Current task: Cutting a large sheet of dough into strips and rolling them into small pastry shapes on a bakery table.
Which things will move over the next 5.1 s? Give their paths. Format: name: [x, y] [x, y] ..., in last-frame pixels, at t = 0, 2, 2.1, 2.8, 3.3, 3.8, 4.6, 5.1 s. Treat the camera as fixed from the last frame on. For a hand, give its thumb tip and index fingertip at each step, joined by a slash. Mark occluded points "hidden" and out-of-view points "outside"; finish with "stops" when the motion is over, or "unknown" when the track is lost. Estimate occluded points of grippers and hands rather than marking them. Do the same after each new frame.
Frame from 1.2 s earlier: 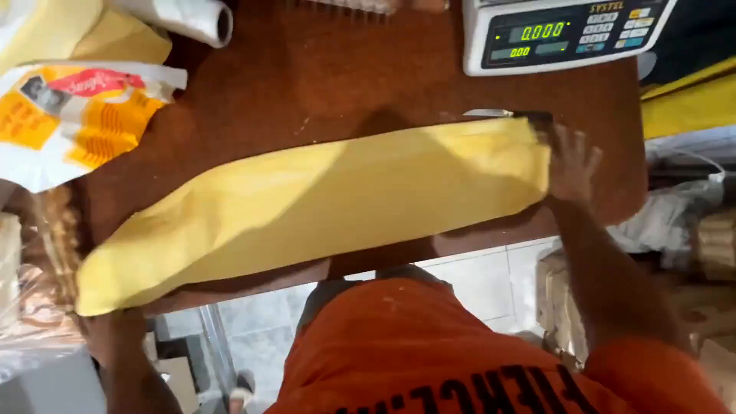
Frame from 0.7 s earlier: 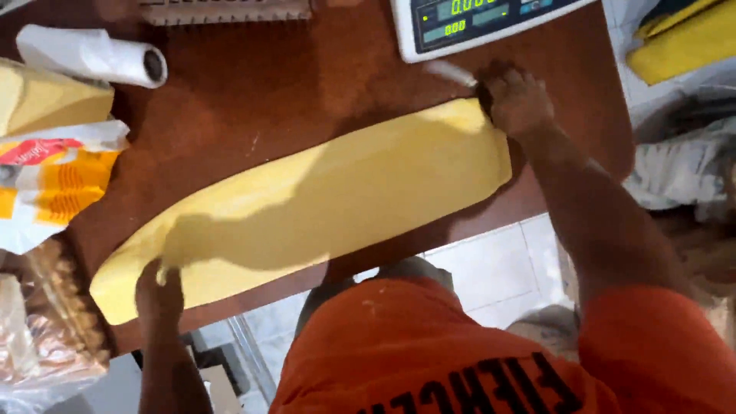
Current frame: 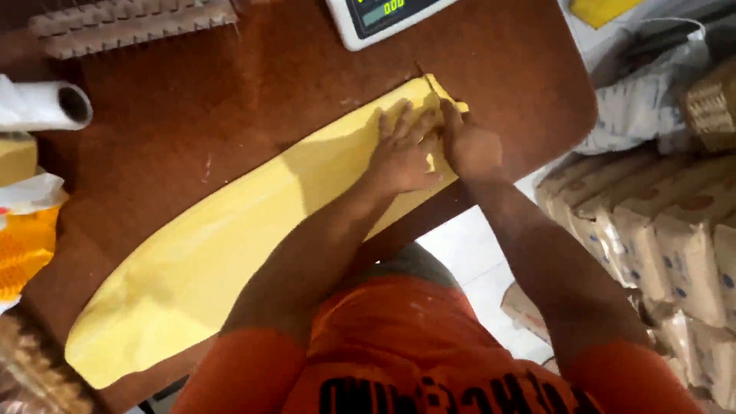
black-handled knife: [437, 98] [510, 187] [503, 181] [422, 105] [423, 130] [438, 159] [574, 200] [552, 129]
dough strip with hooked end: [446, 92] hidden [524, 9] [484, 41] stops
small yellow dough piece: hidden hidden hidden [429, 103] [429, 103] [429, 103] [463, 129] [506, 116]
small yellow dough piece: hidden hidden hidden hidden hidden [452, 151] [478, 162] [574, 91]
right hand: [442, 131]/[445, 101] [530, 213]/[520, 193] [521, 205]/[510, 183] [442, 140]/[433, 116] [438, 158]/[432, 134] [453, 189]/[442, 161] [580, 230]/[579, 209] [562, 158]/[558, 130]

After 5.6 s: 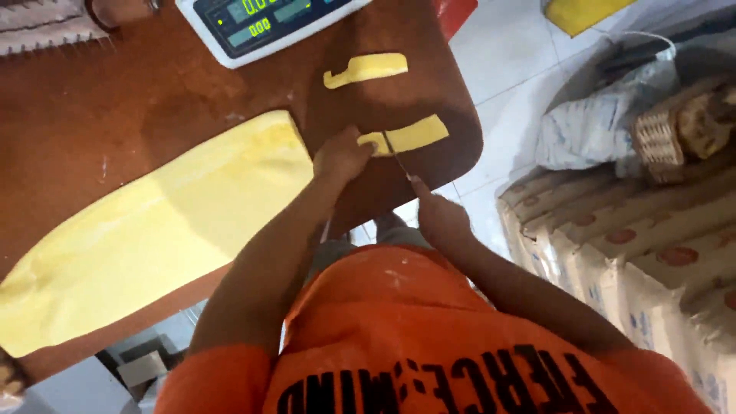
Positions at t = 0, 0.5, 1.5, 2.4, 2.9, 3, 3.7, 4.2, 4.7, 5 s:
black-handled knife: [403, 167] [419, 97] [388, 90] [388, 90] [392, 89] [371, 115] [399, 109] [407, 96] stops
small yellow dough piece: [373, 144] [396, 208] [351, 127] [353, 118] stops
small yellow dough piece: [419, 133] [419, 133] [419, 133] [419, 133] [419, 133] [381, 152] [337, 180] [373, 147] [372, 156] [370, 161]
left hand: [374, 144]/[360, 141] [380, 215]/[388, 195] [314, 148]/[315, 146] [353, 154]/[352, 129] [381, 171]/[376, 146] [388, 174]/[377, 143] [331, 177]/[337, 154] [358, 155]/[350, 159] [349, 165]/[349, 159] [379, 192]/[366, 169]
right hand: [425, 205]/[413, 178] [425, 137]/[423, 106] [394, 103]/[394, 102] [363, 149]/[353, 127] [425, 137]/[422, 127] [408, 149]/[409, 146] [428, 127]/[418, 115] [398, 138]/[391, 127] [385, 151]/[390, 133] [385, 167]/[392, 162]

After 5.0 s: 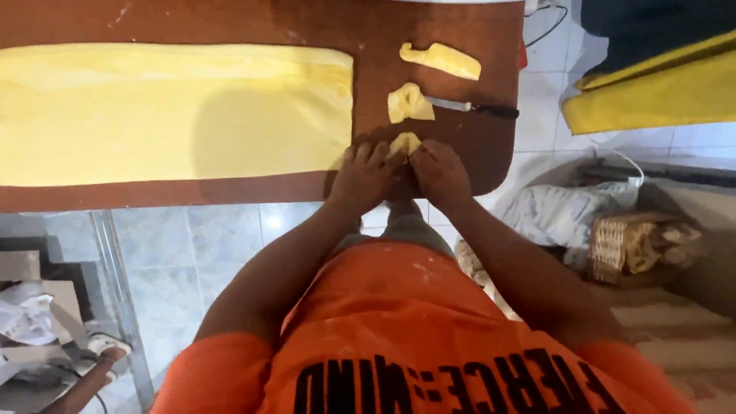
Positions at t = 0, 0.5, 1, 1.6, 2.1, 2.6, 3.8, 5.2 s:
dough strip with hooked end: [443, 60] [443, 60] [436, 60] [478, 42] [440, 32] [448, 32] [486, 36] [486, 36]
small yellow dough piece: [409, 103] [409, 103] [409, 103] [409, 103] [409, 103] hidden [412, 106] [441, 51]
small yellow dough piece: [404, 146] [401, 149] [428, 118] stops
left hand: [401, 177]/[402, 149] [391, 168]/[392, 134] [408, 90]/[403, 51] [449, 56]/[443, 67] [408, 46]/[399, 52] [435, 72]/[430, 68] [408, 108]/[396, 97] [299, 193]/[286, 181]
right hand: [412, 158]/[419, 158] [410, 174]/[407, 164] [452, 78]/[462, 65] [498, 43]/[486, 37] [464, 45]/[463, 30] [451, 60]/[452, 54] [420, 115]/[414, 81] [490, 118]/[489, 112]

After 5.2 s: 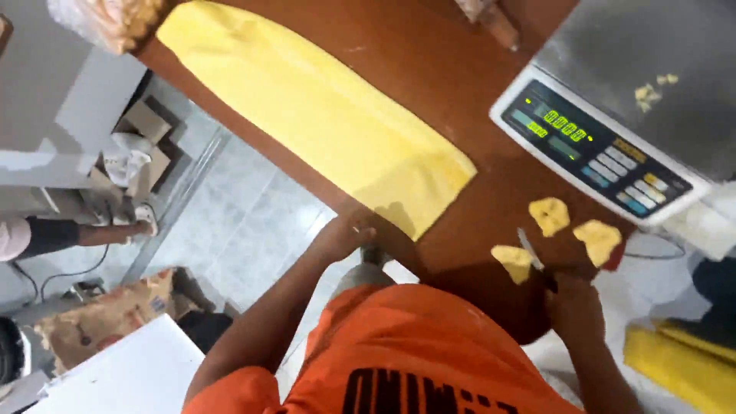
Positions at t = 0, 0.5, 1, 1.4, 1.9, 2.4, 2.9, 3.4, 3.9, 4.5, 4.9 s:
black-handled knife: [537, 262] [559, 290] [446, 227] [444, 193] [453, 170] [381, 241] [403, 296] [495, 320] [457, 293] [484, 298] [502, 302]
small yellow dough piece: hidden hidden hidden hidden [456, 176] [456, 176] [454, 190] [452, 254] [455, 256] [452, 236] [439, 257]
small yellow dough piece: hidden hidden hidden hidden hidden [416, 214] [418, 221] [463, 299] [487, 285] stops
left hand: [373, 230]/[370, 215] [272, 183]/[273, 173] [329, 141]/[334, 128] [378, 180]/[401, 165] [405, 185]/[438, 173] [407, 183]/[439, 167] [457, 172]/[487, 168] [459, 262]/[460, 246] [451, 254]/[457, 242] [448, 235]/[452, 225] [419, 243]/[440, 249]
right hand: [550, 291]/[553, 286] [540, 306]/[534, 326] [432, 244]/[456, 236] [421, 210]/[447, 202] [425, 194]/[451, 182] [368, 256]/[391, 239] [383, 295]/[409, 306] [482, 314]/[482, 305] [441, 301]/[463, 294] [416, 317]/[435, 309] [477, 297]/[503, 308]

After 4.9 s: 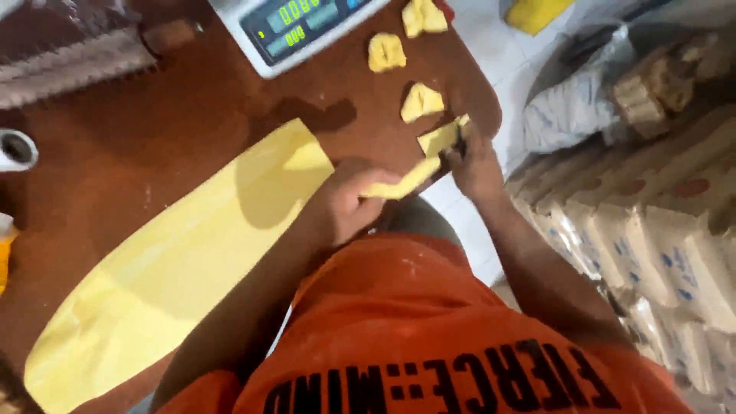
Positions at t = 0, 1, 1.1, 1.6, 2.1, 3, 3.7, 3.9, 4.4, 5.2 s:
black-handled knife: [460, 132] [448, 76] [448, 76] [448, 76] [451, 116] [462, 108] [462, 108] [462, 108] [462, 108] [463, 114]
small yellow dough piece: [403, 184] [338, 95] [330, 82] [339, 87] [342, 96] stops
small yellow dough piece: [440, 138] [440, 138] [440, 138] [440, 138] [440, 138] [432, 138] [387, 125] [366, 114] [353, 109] [356, 127]
left hand: [382, 200]/[394, 181] [316, 105]/[301, 99] [329, 89]/[319, 95] [343, 109]/[336, 96] [397, 150]/[391, 135] [424, 144]/[429, 120] [350, 150]/[347, 145] [338, 133]/[330, 130] [355, 138]/[351, 122] [334, 176]/[326, 157]
right hand: [448, 155]/[465, 133] [361, 78]/[358, 63] [352, 67]/[350, 69] [358, 103]/[345, 92] [453, 138]/[467, 106] [470, 106]/[451, 103] [425, 98]/[428, 80] [393, 93]/[398, 73] [366, 112]/[368, 109] [400, 107]/[401, 92]

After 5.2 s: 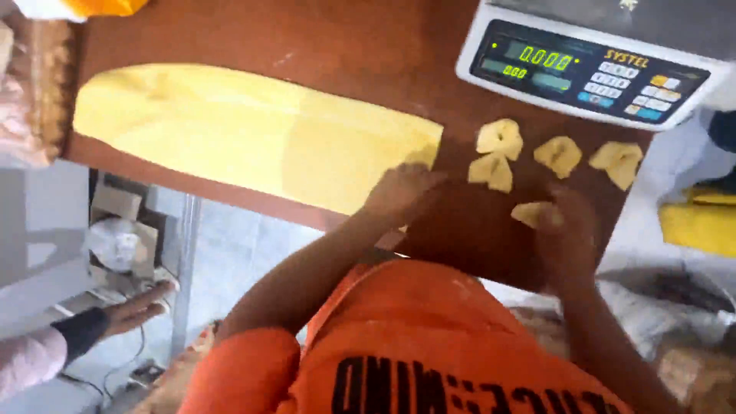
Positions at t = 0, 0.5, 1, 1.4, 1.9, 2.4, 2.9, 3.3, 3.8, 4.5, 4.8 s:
black-handled knife: [572, 253] [568, 255] [546, 276] [453, 202] [301, 122] [292, 114] [298, 249] [316, 159] [304, 107] [319, 250] [378, 245]
large yellow dough sheet: [259, 138] [259, 138] [259, 138] [259, 138] [259, 138] [250, 140] [237, 144] stops
yellow dough strip: hidden hidden hidden hidden hidden hidden hidden hidden [282, 145] [223, 181] [313, 237]
left hand: [436, 194]/[446, 175] [268, 223]/[272, 205] [206, 214]/[213, 202] [227, 180]/[232, 167] [273, 103]/[280, 76] [268, 89]/[273, 89] [269, 83]/[269, 84] [289, 98]/[289, 99] [294, 96]/[297, 86] [213, 191]/[240, 184] [271, 230]/[292, 222]
right hand: [541, 206]/[554, 193] [548, 270]/[566, 264] [530, 291]/[537, 289] [425, 230]/[436, 225] [291, 149]/[294, 128] [284, 141]/[296, 120] [287, 271]/[301, 253] [303, 182]/[320, 157] [295, 128]/[310, 104] [302, 249]/[316, 240] [363, 254]/[372, 241]

